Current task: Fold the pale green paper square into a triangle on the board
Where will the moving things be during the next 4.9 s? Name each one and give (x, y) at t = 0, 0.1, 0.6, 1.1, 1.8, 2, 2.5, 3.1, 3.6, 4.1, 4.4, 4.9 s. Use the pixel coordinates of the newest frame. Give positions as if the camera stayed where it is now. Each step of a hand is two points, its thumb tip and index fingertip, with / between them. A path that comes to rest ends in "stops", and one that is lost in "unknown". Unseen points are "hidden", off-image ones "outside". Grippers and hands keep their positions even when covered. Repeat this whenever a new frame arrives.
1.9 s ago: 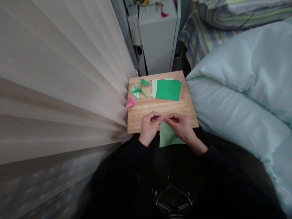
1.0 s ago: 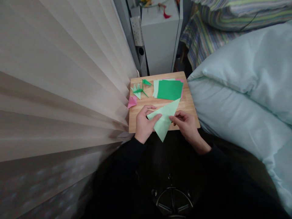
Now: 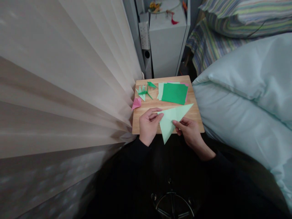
pale green origami paper: (171, 119) (170, 119) (170, 118) (172, 118) (172, 119) (172, 120) (169, 129) (170, 127) (169, 122) (170, 129) stops
left hand: (165, 114)/(162, 112) (164, 113)/(161, 112) (164, 113)/(160, 112) (165, 114)/(161, 113) (167, 115)/(162, 115) (168, 115)/(163, 116) (172, 121)/(168, 120) (171, 119)/(166, 118) (167, 116)/(161, 115) (173, 121)/(167, 120) stops
right hand: (172, 121)/(175, 126) (172, 121)/(176, 126) (172, 121)/(176, 127) (170, 122)/(174, 129) (170, 122)/(174, 127) (172, 119)/(176, 124) (173, 121)/(174, 123) (173, 122)/(177, 123) (173, 121)/(180, 120) (171, 125)/(176, 127) (170, 124)/(170, 126) (171, 123)/(171, 126)

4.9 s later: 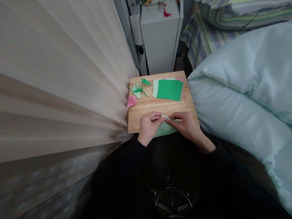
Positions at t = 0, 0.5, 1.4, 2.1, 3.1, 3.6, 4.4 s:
pale green origami paper: (166, 128) (165, 123) (164, 113) stops
left hand: (168, 118)/(164, 117) (162, 116)/(161, 114) (158, 118)/(161, 116) (162, 121)/(161, 113) (165, 124)/(168, 116) (164, 126)/(163, 115) (166, 129)/(167, 116)
right hand: (166, 120)/(166, 123) (170, 118)/(170, 113) (164, 120)/(159, 116) (171, 111)/(172, 104) (172, 123)/(169, 116) (160, 118)/(161, 111) (161, 121)/(165, 115)

